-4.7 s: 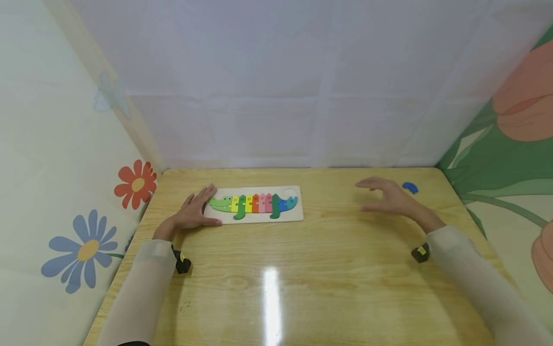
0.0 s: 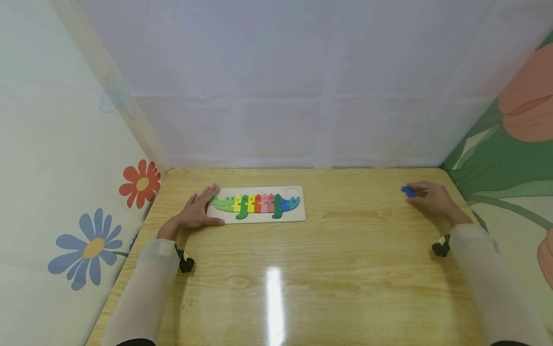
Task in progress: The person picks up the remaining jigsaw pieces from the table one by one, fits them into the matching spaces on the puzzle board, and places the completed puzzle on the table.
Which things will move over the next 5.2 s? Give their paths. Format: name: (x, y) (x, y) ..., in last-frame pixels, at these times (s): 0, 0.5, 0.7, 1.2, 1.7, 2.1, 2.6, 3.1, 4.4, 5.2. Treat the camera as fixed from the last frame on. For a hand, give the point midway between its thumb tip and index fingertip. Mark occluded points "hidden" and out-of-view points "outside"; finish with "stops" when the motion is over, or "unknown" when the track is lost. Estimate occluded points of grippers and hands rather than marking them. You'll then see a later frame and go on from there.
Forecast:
blue puzzle piece: (409, 191) (407, 192) (407, 192) (408, 193) (406, 192) (402, 191) (396, 191) (390, 191) (370, 187) (360, 186)
right hand: (398, 192) (397, 193) (397, 193) (397, 194) (395, 194) (390, 193) (384, 193) (377, 193) (358, 191) (348, 190)

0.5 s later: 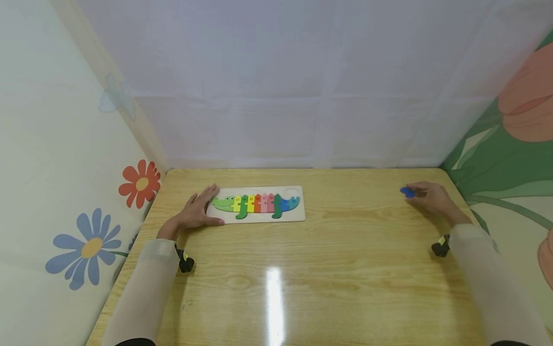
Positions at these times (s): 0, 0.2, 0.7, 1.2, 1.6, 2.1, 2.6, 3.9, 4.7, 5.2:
blue puzzle piece: (407, 192) (407, 192) (408, 193) (406, 192) (402, 191) (396, 191) (389, 191) (370, 187) (359, 186) (352, 185)
right hand: (397, 193) (397, 193) (396, 194) (394, 194) (390, 193) (383, 193) (377, 193) (357, 191) (348, 190) (340, 190)

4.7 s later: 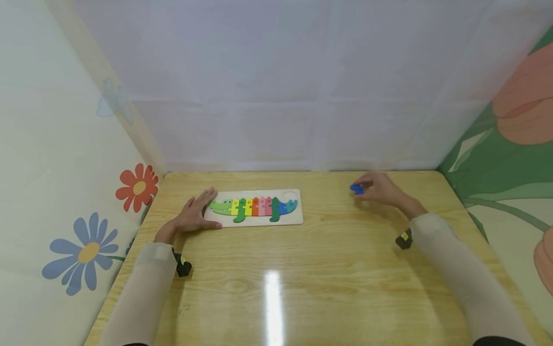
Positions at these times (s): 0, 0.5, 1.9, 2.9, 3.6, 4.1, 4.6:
blue puzzle piece: (357, 188) (349, 188) (329, 187) (313, 191) (307, 191) (300, 192) hidden
right hand: (346, 193) (338, 192) (316, 191) (301, 194) (295, 194) (289, 195) unknown

